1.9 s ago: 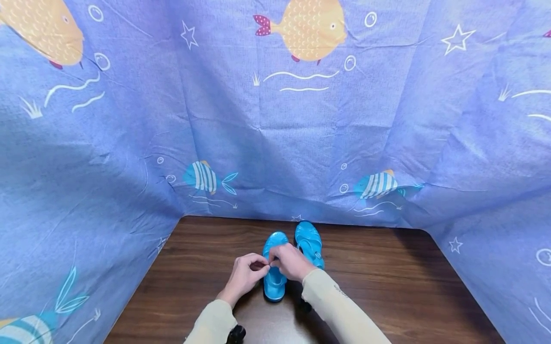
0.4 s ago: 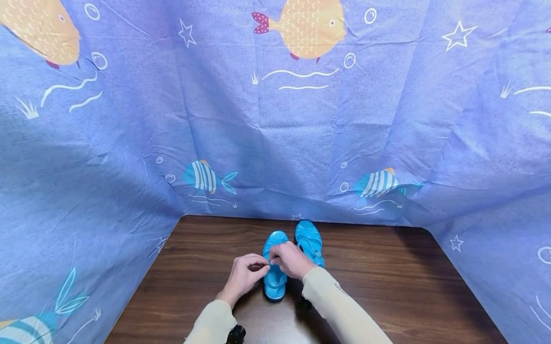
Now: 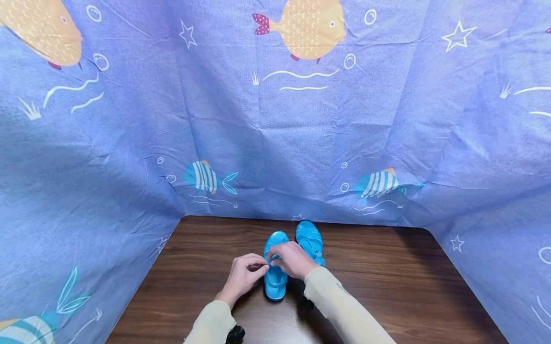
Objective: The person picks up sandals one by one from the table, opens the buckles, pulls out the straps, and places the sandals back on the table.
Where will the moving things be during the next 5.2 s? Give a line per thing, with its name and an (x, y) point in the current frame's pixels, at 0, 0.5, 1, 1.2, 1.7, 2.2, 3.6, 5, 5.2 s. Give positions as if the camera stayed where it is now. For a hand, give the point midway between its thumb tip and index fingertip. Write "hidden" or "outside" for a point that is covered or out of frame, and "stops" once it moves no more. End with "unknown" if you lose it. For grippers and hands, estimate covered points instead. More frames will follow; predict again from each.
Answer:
left hand: (269, 267) (269, 267) (268, 267) (269, 268) (266, 267) (267, 266) (274, 267) (269, 285) (269, 281)
right hand: (269, 265) (267, 266) (266, 267) (266, 267) (272, 264) (267, 269) (299, 268) (279, 283) (281, 281)

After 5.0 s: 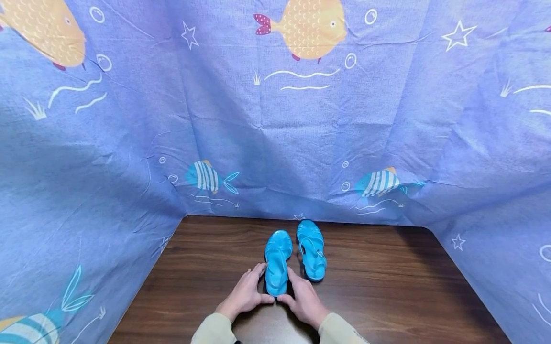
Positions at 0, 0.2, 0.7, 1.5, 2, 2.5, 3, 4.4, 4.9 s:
blue sandal: (277, 264) (278, 261) (278, 254) (280, 249) stops
left hand: (270, 284) (271, 280) (272, 269) (272, 265) (273, 269) (270, 288) (296, 295) (310, 272) (309, 270)
right hand: (281, 282) (283, 279) (283, 271) (284, 268) (286, 272) (292, 285) (311, 277) (321, 271) (321, 271)

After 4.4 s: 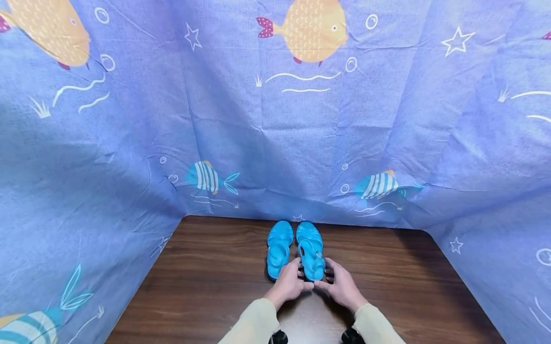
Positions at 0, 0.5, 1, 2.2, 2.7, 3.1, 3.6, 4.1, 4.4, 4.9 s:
blue sandal: (311, 251) (311, 251) (310, 251) (313, 261) stops
left hand: (308, 274) (308, 271) (307, 271) (310, 283) (305, 286) (308, 284) (325, 273) stops
right hand: (320, 272) (320, 272) (319, 273) (321, 285) (321, 287) (325, 279) stops

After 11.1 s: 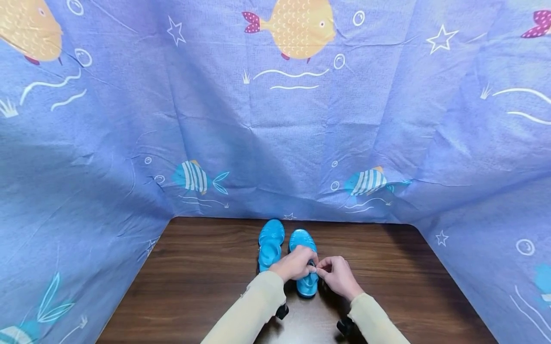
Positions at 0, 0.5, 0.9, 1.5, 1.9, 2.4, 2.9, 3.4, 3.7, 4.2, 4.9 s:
left hand: (318, 272) (316, 267) (316, 266) (318, 262) (314, 264) (310, 263) (310, 262) (313, 264) stops

